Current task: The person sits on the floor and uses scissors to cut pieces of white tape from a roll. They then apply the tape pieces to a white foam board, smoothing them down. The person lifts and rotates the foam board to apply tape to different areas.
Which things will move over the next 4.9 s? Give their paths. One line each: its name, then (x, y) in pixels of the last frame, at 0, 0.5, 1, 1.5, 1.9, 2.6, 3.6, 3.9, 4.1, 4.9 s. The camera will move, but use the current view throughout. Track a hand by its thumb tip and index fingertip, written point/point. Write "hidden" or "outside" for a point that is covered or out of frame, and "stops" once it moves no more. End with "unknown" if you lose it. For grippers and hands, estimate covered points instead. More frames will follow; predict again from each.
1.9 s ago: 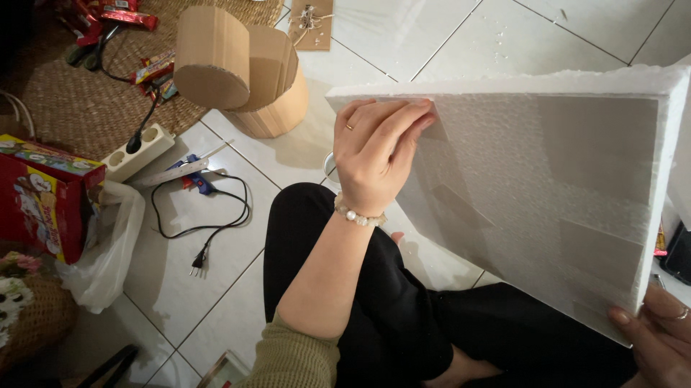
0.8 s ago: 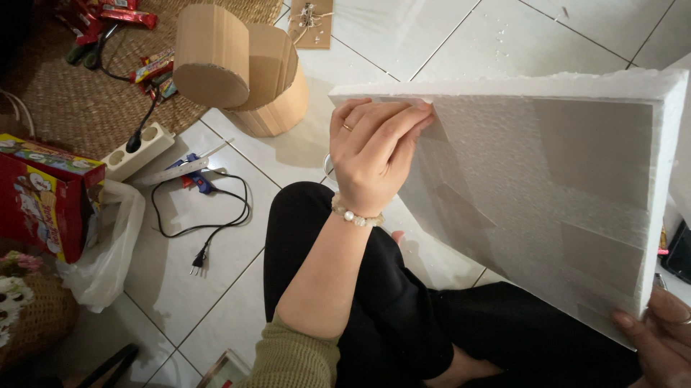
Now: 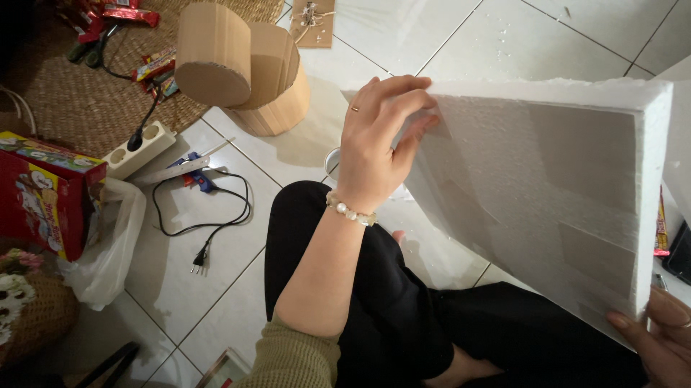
white foam board: (524, 194) (532, 193) (534, 193) (522, 193) (523, 191) (524, 193) (515, 194) (509, 191) (509, 184) (512, 193)
white tape backing piece: hidden hidden hidden hidden hidden hidden hidden (427, 131) (438, 125) (447, 131)
left hand: (429, 117)/(432, 111) (435, 121)/(430, 107) (433, 120)/(435, 113) (428, 118)/(435, 126) (437, 117)/(436, 116) (435, 120)/(432, 117) (427, 118)/(428, 118) (424, 122)/(427, 120) (427, 127)/(431, 124) (419, 154)/(426, 150)
right hand: (609, 338)/(616, 290) (618, 316)/(621, 273) (621, 316)/(629, 268) (620, 317)/(619, 283) (620, 313)/(629, 271) (620, 316)/(622, 279) (615, 312)/(626, 275) (615, 305)/(635, 275) (607, 290)/(614, 271) (616, 276)/(609, 262)

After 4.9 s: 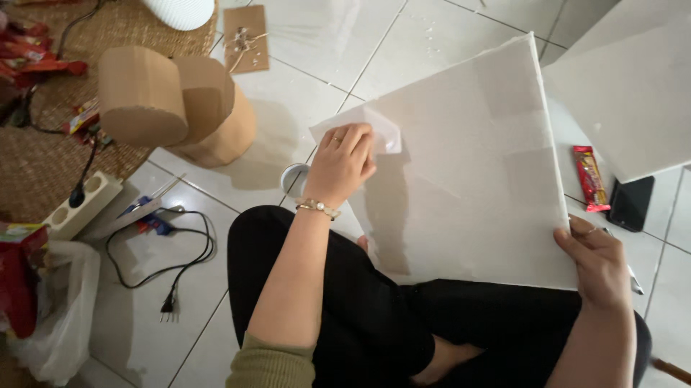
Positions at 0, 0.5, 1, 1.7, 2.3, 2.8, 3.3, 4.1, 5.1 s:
white foam board: (459, 178) (502, 138) (470, 100) (445, 88) (435, 99) stops
left hand: (362, 158)/(367, 153) (326, 135)/(333, 119) (482, 170)/(487, 156) (487, 182)/(492, 176) (492, 184)/(474, 179) (492, 193)/(464, 184) (493, 194)/(467, 191) (489, 192)/(463, 185) (483, 189)/(461, 187)
right hand: (561, 237)/(554, 225) (583, 216)/(582, 220) (521, 233)/(526, 217) (504, 254)/(524, 234) (501, 257)/(523, 236) (502, 261)/(525, 240) (501, 264)/(527, 240) stops

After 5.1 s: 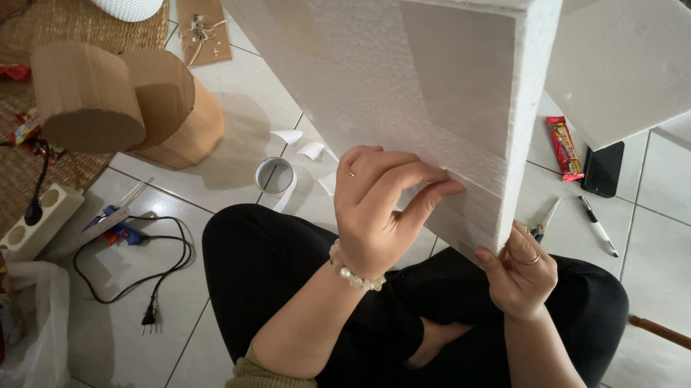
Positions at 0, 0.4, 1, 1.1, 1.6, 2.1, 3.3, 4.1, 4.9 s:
white foam board: (410, 86) (417, 81) (422, 83) (422, 83) (432, 82) (423, 79) (425, 86) (428, 81) (411, 81)
left hand: (462, 184)/(438, 184) (461, 177)/(444, 182) (457, 180)/(439, 183) (458, 181)/(439, 184) (462, 183)/(446, 181) (452, 177)/(436, 174) (448, 177)/(434, 169) (433, 176)/(429, 166) (418, 173)/(424, 173)
right hand: (482, 253)/(504, 224) (479, 254)/(500, 226) (478, 253)/(500, 226) (478, 253)/(501, 226) (483, 255)/(497, 235) (481, 244)/(496, 226) (476, 246)/(494, 227) (467, 251)/(478, 236) (459, 255)/(482, 230)

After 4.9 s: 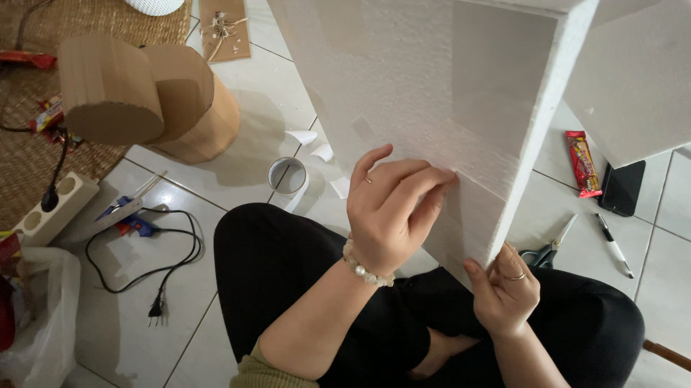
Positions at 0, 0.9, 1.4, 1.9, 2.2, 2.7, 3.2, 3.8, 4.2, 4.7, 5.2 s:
white foam board: (432, 86) (448, 90) (451, 90) (451, 86) (452, 85) (445, 86) (446, 89) (440, 96) (445, 94) (440, 94) (470, 81)
left hand: (440, 181)/(446, 182) (458, 183)/(453, 190) (456, 189)/(456, 196) (461, 184)/(461, 188) (466, 185)/(459, 187) (463, 188)/(452, 181) (465, 186)/(459, 185) (469, 185)/(458, 181) (469, 185)/(460, 182) (467, 184)/(456, 185) (512, 194)/(515, 188)
right hand: (471, 265)/(496, 241) (471, 269)/(496, 249) (475, 269)/(500, 248) (479, 265)/(499, 251) (478, 263)/(502, 242) (481, 261)/(503, 241) (482, 260)/(504, 241) (483, 259)/(500, 240) (481, 259)/(503, 240) (483, 260)/(498, 252) (492, 269)/(504, 253)

